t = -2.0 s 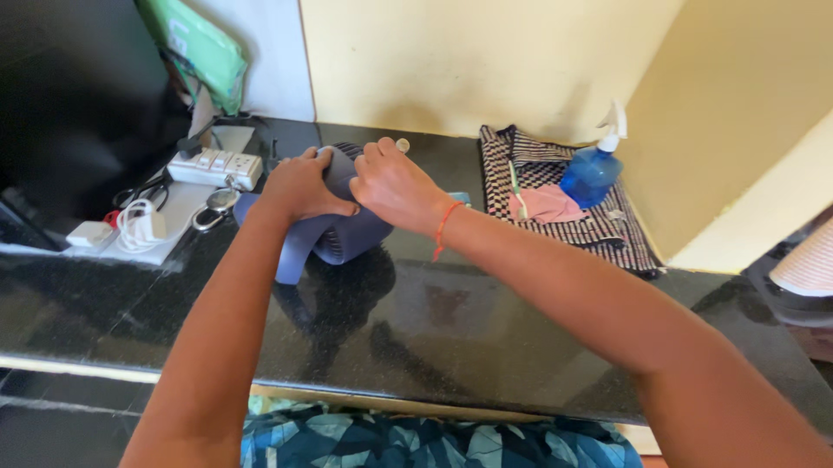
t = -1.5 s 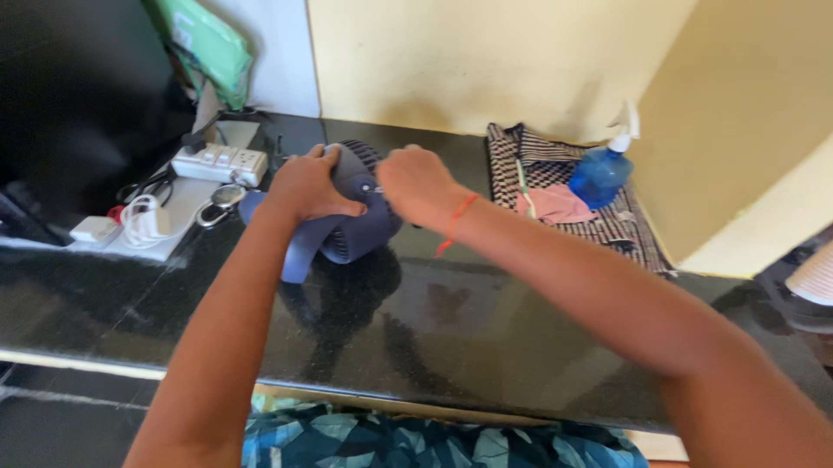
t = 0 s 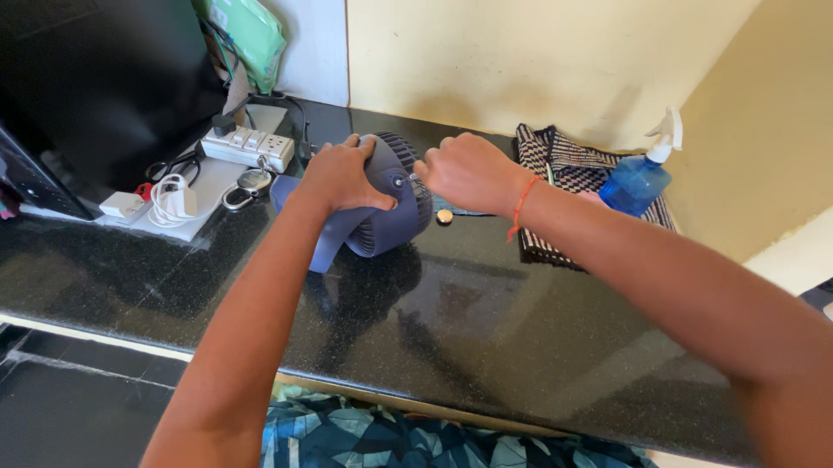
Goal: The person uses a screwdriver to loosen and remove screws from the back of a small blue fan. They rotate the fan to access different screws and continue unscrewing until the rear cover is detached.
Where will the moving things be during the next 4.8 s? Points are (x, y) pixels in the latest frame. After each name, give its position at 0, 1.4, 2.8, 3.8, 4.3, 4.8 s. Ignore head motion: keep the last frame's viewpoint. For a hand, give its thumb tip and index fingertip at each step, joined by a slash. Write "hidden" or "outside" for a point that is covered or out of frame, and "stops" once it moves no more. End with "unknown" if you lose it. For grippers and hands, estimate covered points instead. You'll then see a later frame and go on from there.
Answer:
small blue fan: (368, 204) (370, 205) (368, 206) (385, 198) (379, 196) (373, 195)
clear-handled screwdriver: (411, 178) (437, 175) (473, 260) stops
small screw: (398, 181) (398, 181) hidden (464, 221) stops
left hand: (388, 210)/(369, 140) (390, 212)/(369, 138) (405, 223)/(379, 140) (407, 230)/(391, 145) (395, 228)/(404, 173) (388, 233)/(390, 194)
right hand: (437, 179)/(439, 172) (457, 188)/(452, 173) (420, 199)/(421, 193) (467, 212)/(469, 208) (413, 228)/(436, 190) (395, 239)/(437, 190)

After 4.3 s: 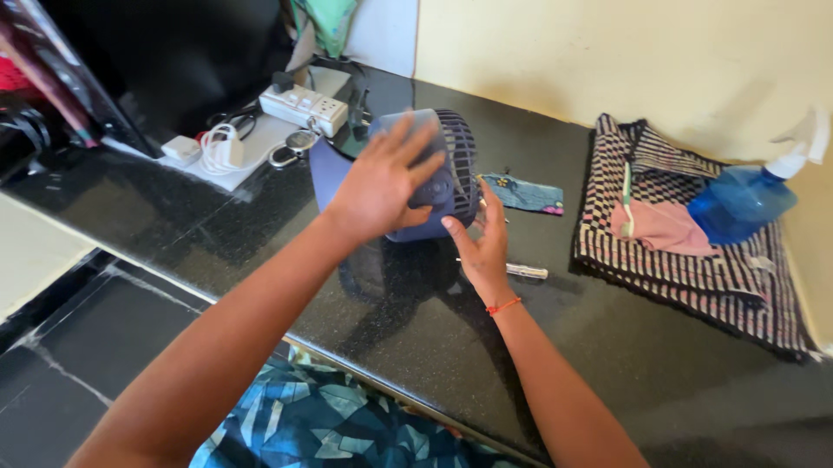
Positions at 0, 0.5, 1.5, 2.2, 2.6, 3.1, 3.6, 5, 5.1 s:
small blue fan: (410, 179) (402, 178) (427, 182) (454, 186) (437, 181) (425, 184) (414, 171) (413, 158) (412, 157)
left hand: (420, 218)/(438, 157) (410, 222)/(417, 179) (454, 216)/(450, 174) (421, 256)/(424, 181) (423, 201)/(411, 122) (447, 147)/(431, 78) (398, 241)/(351, 182) (438, 204)/(427, 144) (443, 201)/(434, 140)
right hand: (444, 221)/(480, 180) (423, 229)/(480, 181) (409, 234)/(501, 184) (456, 215)/(539, 182) (447, 222)/(519, 179) (420, 246)/(495, 181) (437, 233)/(490, 181) (483, 209)/(485, 197) (470, 193)/(476, 173)

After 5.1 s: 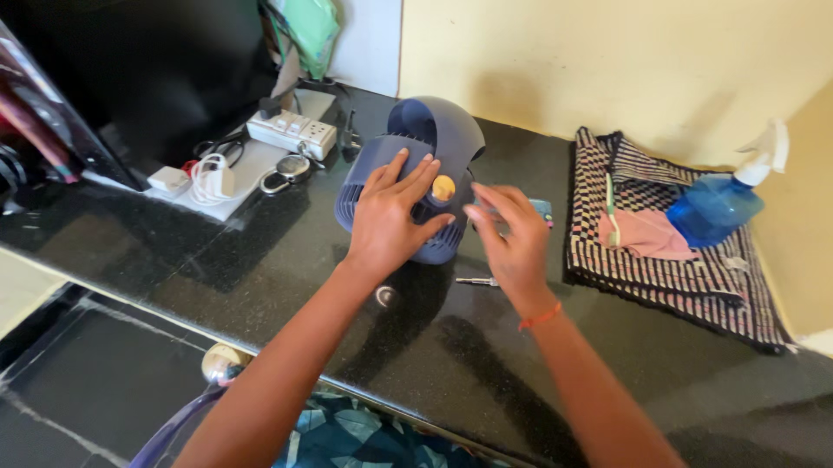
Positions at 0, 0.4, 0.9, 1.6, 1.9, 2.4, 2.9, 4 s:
small blue fan: (416, 179) (420, 203) (425, 197) (432, 196) (428, 194) (409, 189) (410, 191) (297, 162)
clear-handled screwdriver: (487, 282) (487, 282) (487, 282) (487, 282) (487, 282) (487, 282) (497, 288) (407, 230)
round copper cap: (444, 187) (445, 181) (447, 175) (500, 178) (540, 216) (521, 223) (505, 228) (505, 228)
left hand: (448, 221)/(437, 163) (451, 166)/(456, 152) (460, 160)/(456, 142) (465, 161)/(455, 139) (446, 168)/(435, 140) (428, 179)/(410, 145) (430, 188)/(415, 150) (334, 188)/(303, 131)
right hand: (473, 213)/(478, 193) (455, 190)/(461, 179) (456, 186)/(459, 172) (488, 186)/(502, 185) (530, 223)/(533, 218) (494, 233)/(491, 220) (500, 306)/(499, 284) (416, 211)/(409, 214)

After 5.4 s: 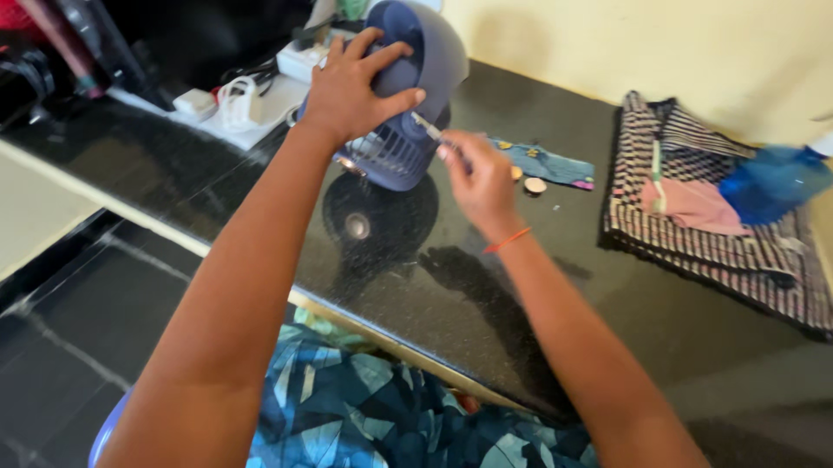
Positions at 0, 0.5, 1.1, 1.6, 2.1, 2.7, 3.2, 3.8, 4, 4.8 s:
small blue fan: (397, 97) (415, 110) (421, 122) (426, 125) (427, 124) (428, 118) (422, 122) stops
clear-handled screwdriver: (441, 139) (465, 150) (470, 144) (472, 153) (479, 156) (477, 154) (468, 174) (466, 170) (463, 171) (459, 166)
left hand: (419, 104)/(405, 51) (444, 116)/(410, 41) (454, 127)/(419, 35) (452, 125)/(418, 45) (457, 132)/(428, 49) (455, 129)/(429, 48) stops
right hand: (442, 149)/(446, 136) (461, 166)/(468, 143) (464, 163)/(469, 147) (465, 168)/(469, 148) (470, 164)/(475, 147) (472, 167)/(475, 149) (469, 186)/(465, 171) (466, 183)/(461, 168) (464, 185)/(457, 170) (466, 178)/(453, 169)

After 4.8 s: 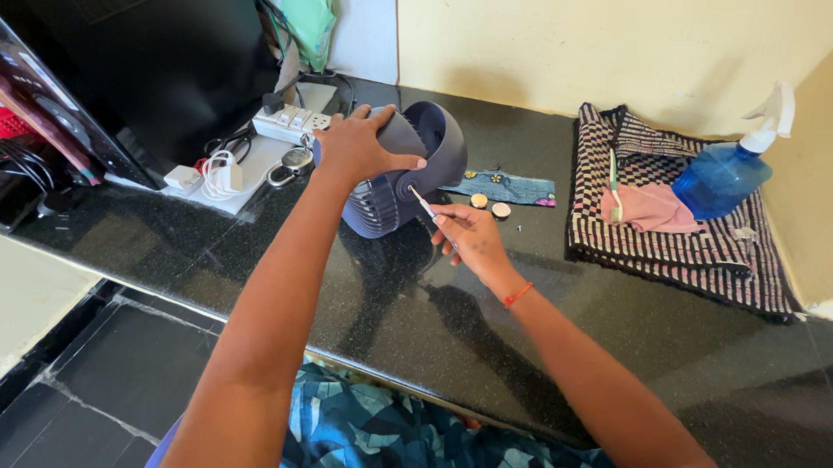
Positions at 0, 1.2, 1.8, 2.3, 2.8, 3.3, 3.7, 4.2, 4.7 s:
clear-handled screwdriver: (431, 211) (424, 188) (437, 197) (433, 201) (434, 203) (432, 201) (431, 202) (431, 200) (428, 184)
right hand: (440, 218)/(428, 210) (449, 197)/(431, 180) (447, 210)/(447, 199) (438, 212)/(429, 192) (438, 214)/(431, 193) (435, 211)/(428, 191) (435, 212)/(428, 193) (437, 211)/(428, 198) (459, 206)/(436, 181)

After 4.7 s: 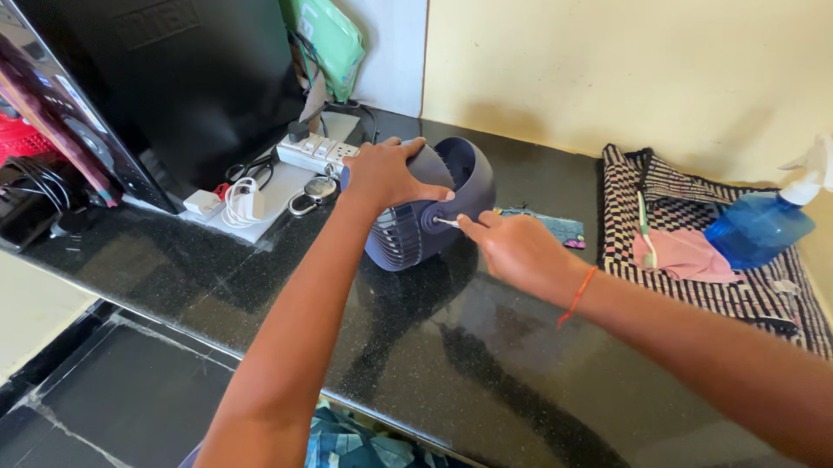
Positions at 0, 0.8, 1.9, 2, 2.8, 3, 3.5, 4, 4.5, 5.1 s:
right hand: (487, 248)/(465, 220) (477, 257)/(461, 224) (475, 245)/(465, 227) (476, 243)/(462, 223) (481, 245)/(464, 221) (490, 247)/(465, 219) (480, 236)/(460, 213) (486, 239)/(460, 214) (484, 241)/(459, 214) (463, 235)/(458, 232)

